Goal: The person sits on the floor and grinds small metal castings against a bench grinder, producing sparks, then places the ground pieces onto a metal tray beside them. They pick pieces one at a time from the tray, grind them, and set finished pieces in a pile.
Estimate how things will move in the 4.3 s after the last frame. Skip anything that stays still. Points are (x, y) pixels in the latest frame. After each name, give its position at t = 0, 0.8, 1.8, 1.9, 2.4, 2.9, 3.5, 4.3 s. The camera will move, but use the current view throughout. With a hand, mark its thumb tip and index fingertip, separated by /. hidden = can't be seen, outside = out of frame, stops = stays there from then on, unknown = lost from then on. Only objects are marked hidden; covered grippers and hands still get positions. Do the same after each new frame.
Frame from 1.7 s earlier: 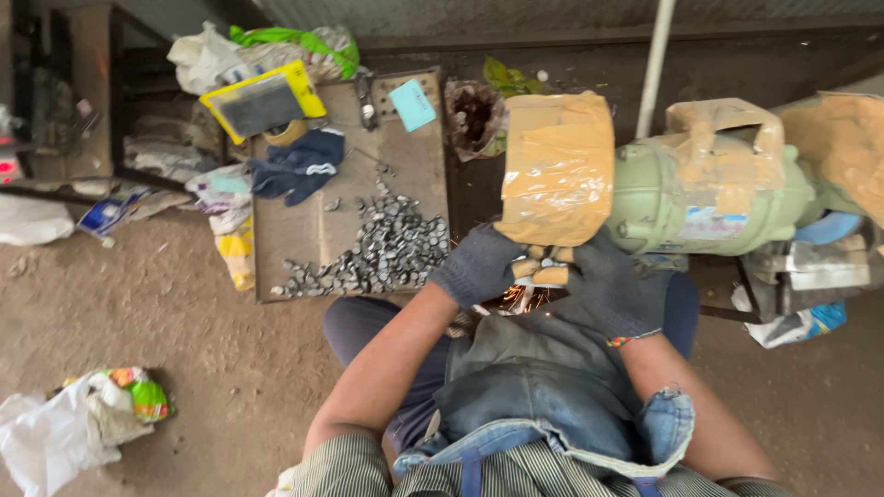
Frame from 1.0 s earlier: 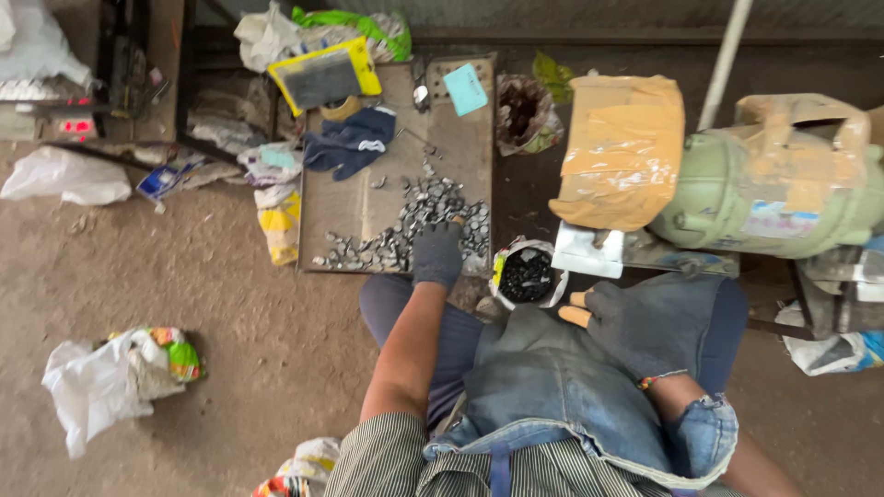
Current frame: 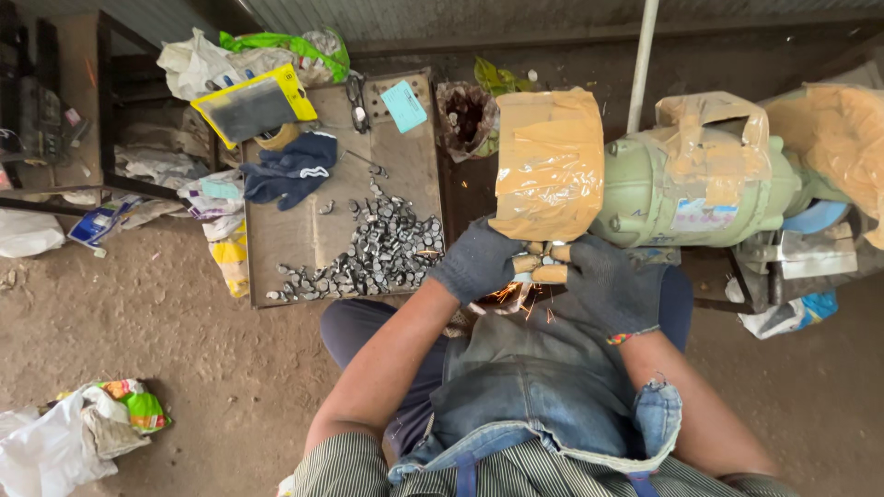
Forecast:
small metal casting: hidden hidden hidden hidden hidden hidden (515, 302) (537, 255)
left hand: (526, 261)/(528, 246) (444, 290)/(444, 268) (528, 260)/(519, 240) (532, 258)/(531, 241) (521, 263)/(524, 249) (433, 297)/(432, 261) (495, 288)/(493, 276) (521, 263)/(519, 246)
right hand: (547, 275)/(540, 257) (531, 326)/(529, 312) (551, 269)/(557, 254) (545, 272)/(553, 256) (540, 261)/(544, 240) (533, 321)/(541, 305) (526, 324)/(534, 296) (541, 265)/(548, 245)

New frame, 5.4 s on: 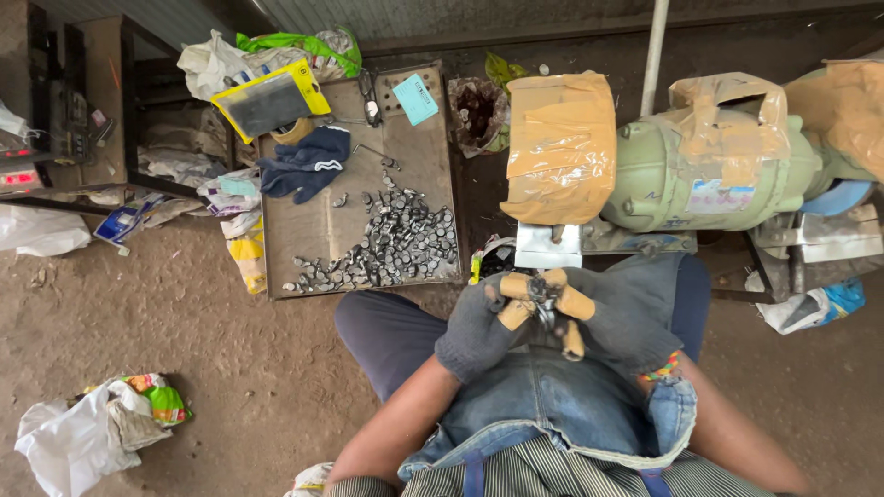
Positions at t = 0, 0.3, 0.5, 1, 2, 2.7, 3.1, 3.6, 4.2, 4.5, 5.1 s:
small metal casting: (550, 294) (563, 257) (558, 257) (571, 288) (566, 228) hidden hidden hidden (555, 252) (554, 250) hidden
left hand: (524, 300)/(530, 289) (495, 259)/(501, 249) (530, 253)/(522, 238) (546, 292)/(561, 267) (545, 246)/(535, 221) (487, 274)/(487, 254) (537, 256)/(523, 224) (544, 250)/(543, 224) (536, 260)/(533, 243) (534, 258)/(534, 242) (510, 313)/(509, 291)
right hand: (560, 293)/(537, 290) (567, 274)/(579, 254) (560, 271)/(570, 256) (559, 293)/(553, 255) (549, 239)/(558, 215) (562, 232)/(569, 213) (531, 230)/(537, 213) (566, 266)/(574, 248) (555, 275)/(561, 246) (553, 287)/(567, 244) (532, 316)/(532, 297)

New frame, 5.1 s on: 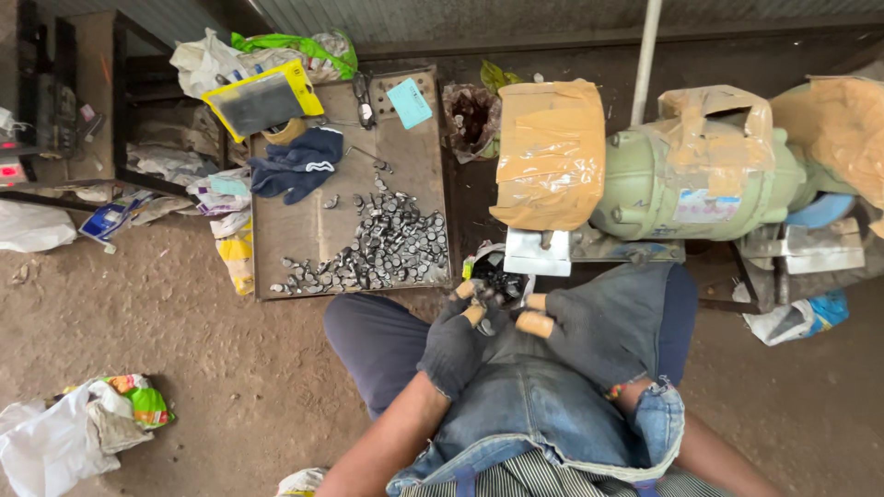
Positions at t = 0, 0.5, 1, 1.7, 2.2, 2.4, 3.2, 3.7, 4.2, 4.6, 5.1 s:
small metal casting: (482, 298) (549, 263) (540, 248) hidden hidden hidden hidden hidden hidden hidden hidden
small metal casting: hidden hidden hidden hidden hidden (503, 292) (547, 255) (540, 250) hidden hidden hidden
small metal casting: hidden hidden hidden hidden hidden hidden hidden hidden hidden (423, 264) (552, 261)
left hand: (500, 318)/(500, 295) (524, 264)/(516, 237) (526, 254)/(526, 240) (412, 258)/(410, 240) (428, 261)/(420, 240) (501, 301)/(501, 269) (532, 260)/(521, 228) (527, 261)/(526, 240) (440, 290)/(431, 264) (428, 265)/(423, 248) (534, 266)/(522, 237)
right hand: (522, 322)/(523, 302) (553, 281)/(560, 259) (540, 260)/(544, 239) (528, 317)/(536, 301) (516, 319)/(520, 305) (533, 315)/(521, 297) (548, 273)/(557, 253) (549, 257)/(547, 238) (532, 322)/(540, 309) (522, 321)/(531, 304) (554, 278)/(564, 260)

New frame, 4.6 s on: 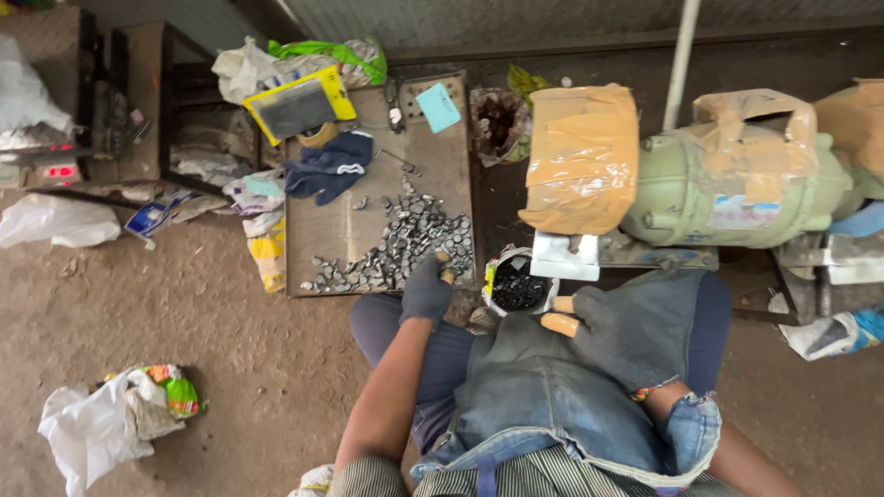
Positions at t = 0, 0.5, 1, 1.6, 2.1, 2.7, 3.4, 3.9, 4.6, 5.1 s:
small metal casting: (449, 265) (580, 264) (574, 257) hidden hidden hidden hidden hidden hidden hidden
small metal casting: hidden hidden hidden hidden (573, 300) (574, 257) hidden hidden hidden hidden
small metal casting: hidden hidden hidden hidden hidden hidden hidden (569, 293) (571, 259) hidden
left hand: (454, 266)/(449, 249) (561, 269)/(550, 240) (556, 265)/(554, 251) (475, 294)/(475, 272) (555, 291)/(553, 279) (555, 261)/(557, 246) (455, 293)/(454, 285) (554, 300)/(559, 282) (546, 263)/(555, 249) (510, 309)/(514, 298)
right hand: (548, 324)/(558, 308) (582, 282)/(592, 264) (585, 265)/(581, 246) (557, 324)/(564, 308) (562, 316)/(568, 281) (573, 279)/(575, 248) (563, 328)/(567, 308) (576, 309)/(573, 308) (567, 291)/(573, 259) (562, 324)/(570, 309)

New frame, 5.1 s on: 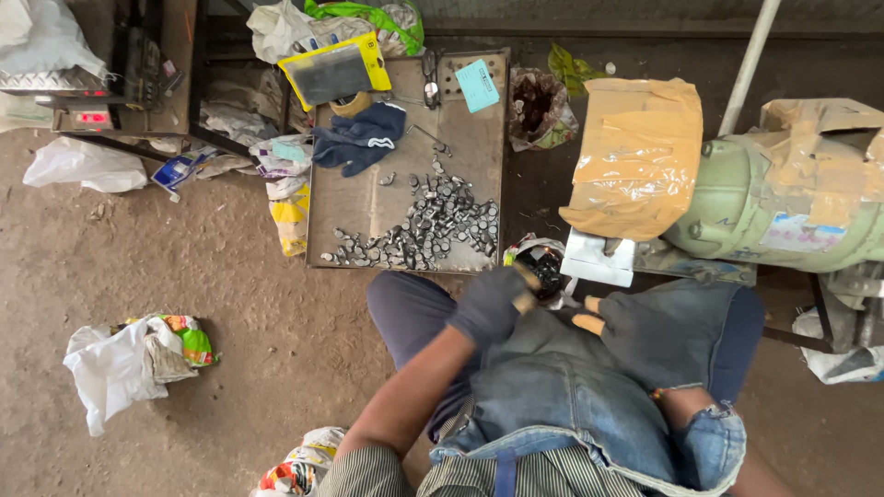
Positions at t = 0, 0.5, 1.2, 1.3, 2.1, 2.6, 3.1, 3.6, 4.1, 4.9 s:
small metal casting: hidden (480, 259) (611, 257) (608, 258) hidden hidden hidden hidden hidden hidden
small metal casting: hidden hidden hidden hidden hidden (519, 281) (610, 258) (602, 276) hidden hidden
left hand: (531, 303)/(537, 291) (477, 272)/(484, 245) (586, 256)/(594, 238) (585, 258)/(590, 244) (488, 249)/(491, 218) (519, 291)/(527, 265) (594, 260)/(593, 242) (566, 302)/(583, 275) (470, 253)/(481, 237) (592, 275)/(578, 244)
right hand: (585, 324)/(595, 310) (577, 327)/(590, 307) (609, 272)/(620, 252) (602, 289)/(604, 260) (573, 333)/(582, 314) (564, 335)/(573, 294) (612, 280)/(623, 257) (606, 304)/(591, 289) (576, 323)/(602, 318) (611, 296)/(626, 271)

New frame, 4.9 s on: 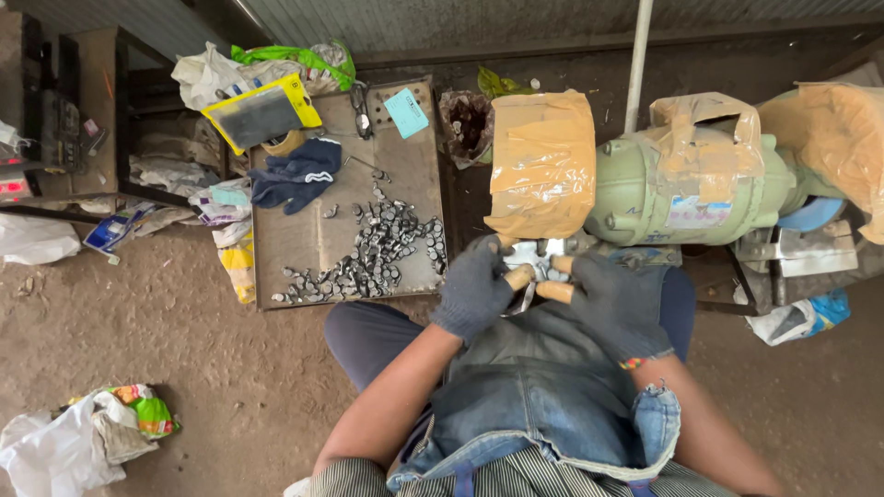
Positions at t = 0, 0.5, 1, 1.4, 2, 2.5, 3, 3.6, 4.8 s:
small metal casting: (551, 273) (542, 261) (527, 309) hidden hidden hidden hidden hidden hidden
small metal casting: hidden hidden hidden hidden (410, 266) (544, 281) (544, 258) hidden hidden
left hand: (530, 276)/(514, 250) (520, 262)/(525, 248) (513, 322)/(517, 303) (449, 255)/(429, 238) (425, 267)/(416, 245) (522, 282)/(510, 250) (529, 262)/(528, 247) (495, 313)/(495, 294) (481, 300)/(473, 264)
right hand: (550, 294)/(559, 268) (544, 294)/(550, 258) (540, 322)/(540, 302) (526, 327)/(531, 308) (511, 331)/(516, 306) (530, 322)/(538, 291) (541, 273)/(537, 247) (537, 327)/(546, 314) (526, 341)/(527, 296)

